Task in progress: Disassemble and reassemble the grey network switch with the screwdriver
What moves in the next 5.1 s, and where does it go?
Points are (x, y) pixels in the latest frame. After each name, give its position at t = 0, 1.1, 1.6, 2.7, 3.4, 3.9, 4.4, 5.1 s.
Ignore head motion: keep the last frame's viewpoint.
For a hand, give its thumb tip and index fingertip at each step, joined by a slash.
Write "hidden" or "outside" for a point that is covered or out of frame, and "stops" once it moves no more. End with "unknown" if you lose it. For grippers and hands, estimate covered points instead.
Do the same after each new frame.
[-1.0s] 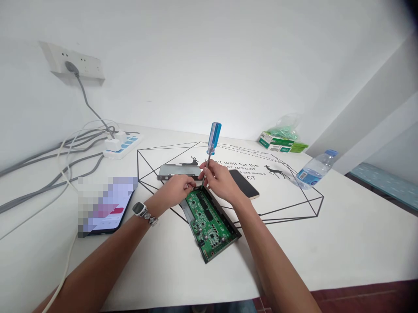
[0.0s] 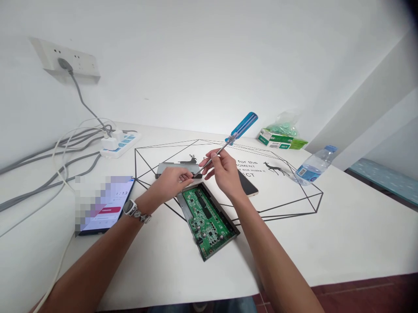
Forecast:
blue-handled screwdriver: (230, 141) (231, 144) (225, 145) (201, 151) stops
left hand: (195, 180)/(193, 182) (165, 190)/(161, 188) (171, 192)/(174, 187) (183, 186)/(187, 192) (191, 183)/(196, 190) (193, 184)/(196, 189) stops
right hand: (211, 150)/(209, 156) (211, 149)/(207, 156) (206, 153)/(203, 160) (190, 165)/(190, 172) (190, 157)/(203, 163) (193, 153)/(202, 161) (193, 155)/(194, 157) (193, 153)/(202, 161)

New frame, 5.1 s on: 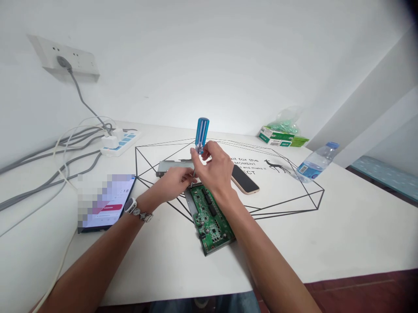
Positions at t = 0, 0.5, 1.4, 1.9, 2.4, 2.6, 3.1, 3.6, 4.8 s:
right hand: (194, 149)/(203, 158) (192, 150)/(204, 155) (193, 151)/(201, 154) (194, 150)/(197, 151) (191, 161)/(198, 164) (191, 161)/(192, 162) (194, 162)/(194, 163) (192, 164)/(195, 165) (190, 164)/(194, 165)

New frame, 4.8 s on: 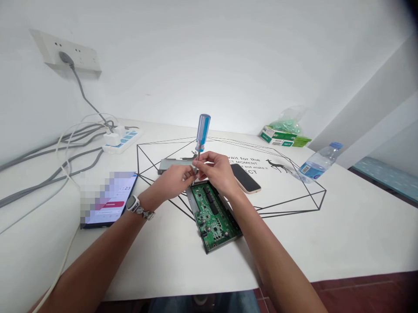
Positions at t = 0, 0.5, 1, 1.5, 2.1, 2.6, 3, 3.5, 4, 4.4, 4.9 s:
blue-handled screwdriver: (200, 146) (200, 146) (201, 146) (201, 146) (213, 141) (226, 140) (228, 141) (229, 141) (227, 142) (226, 142) (230, 190)
left hand: (195, 177)/(194, 182) (195, 176)/(193, 182) (195, 177)/(193, 182) (196, 176)/(193, 182) (191, 180)/(192, 182) (192, 181)/(188, 184) (191, 177)/(188, 180) (164, 187)/(169, 187) (163, 187)/(165, 186) (187, 180)/(186, 180) (189, 179)/(190, 185)
right hand: (193, 162)/(196, 163) (193, 162)/(197, 163) (193, 161)/(195, 163) (195, 161)/(193, 161) (202, 153)/(203, 159) (211, 146)/(212, 154) (213, 145)/(213, 152) (213, 145)/(213, 151) (211, 147)/(211, 153) (213, 146)/(215, 157) (225, 186)/(232, 193)

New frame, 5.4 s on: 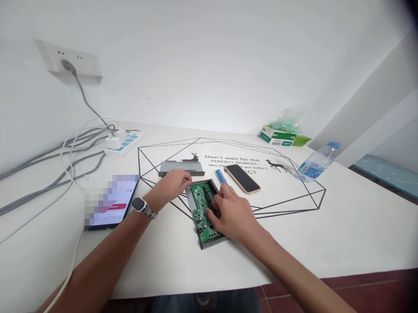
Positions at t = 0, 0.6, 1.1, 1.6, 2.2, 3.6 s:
green circuit board: (206, 213) (190, 219) (186, 186) (196, 175) (191, 175) (183, 174)
left hand: (190, 181)/(191, 186) (189, 175)/(175, 186) (177, 149)/(170, 165) (170, 150)/(171, 163) (171, 157)/(175, 162) unknown
right hand: (211, 205)/(218, 208) (194, 208)/(199, 213) (202, 186)/(209, 180) (207, 194)/(207, 192) (221, 191)/(218, 180) (213, 191)/(209, 186)

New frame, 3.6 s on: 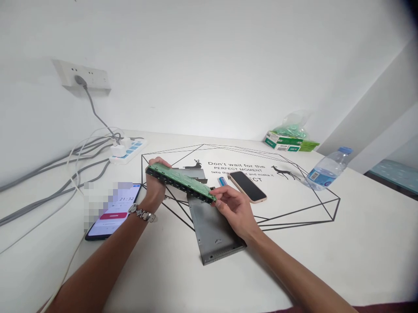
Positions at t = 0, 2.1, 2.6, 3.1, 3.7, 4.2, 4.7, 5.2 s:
right hand: (213, 200)/(210, 195) (213, 202)/(211, 197) (210, 202)/(205, 196) (208, 206)/(205, 197) (213, 202)/(207, 198) (209, 206)/(206, 198) (208, 207)/(205, 198) (202, 214)/(201, 205)

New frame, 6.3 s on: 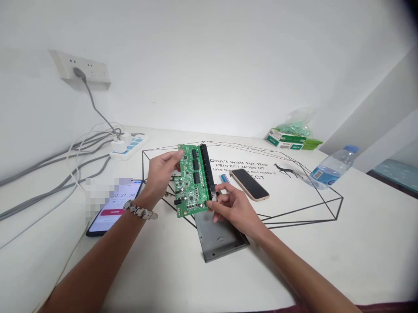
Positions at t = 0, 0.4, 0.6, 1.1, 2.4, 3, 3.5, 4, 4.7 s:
green circuit board: (194, 179) (202, 183) (205, 182) (206, 179) (204, 193) (205, 184) (210, 183) (212, 188) (218, 197)
left hand: (184, 152)/(186, 159) (194, 159)/(191, 142) (204, 173)/(196, 142) (204, 175)/(196, 141) (179, 166)/(206, 156) (203, 173)/(200, 168) (206, 173)/(200, 170) (202, 193)/(212, 174) (219, 197)/(210, 195)
right hand: (207, 201)/(214, 193) (210, 195)/(206, 196) (210, 198)/(204, 201) (211, 195)/(204, 191) (226, 180)/(223, 180) (212, 204)/(213, 171) (213, 197)/(211, 174) (220, 185)/(224, 173) (215, 189)/(218, 191)

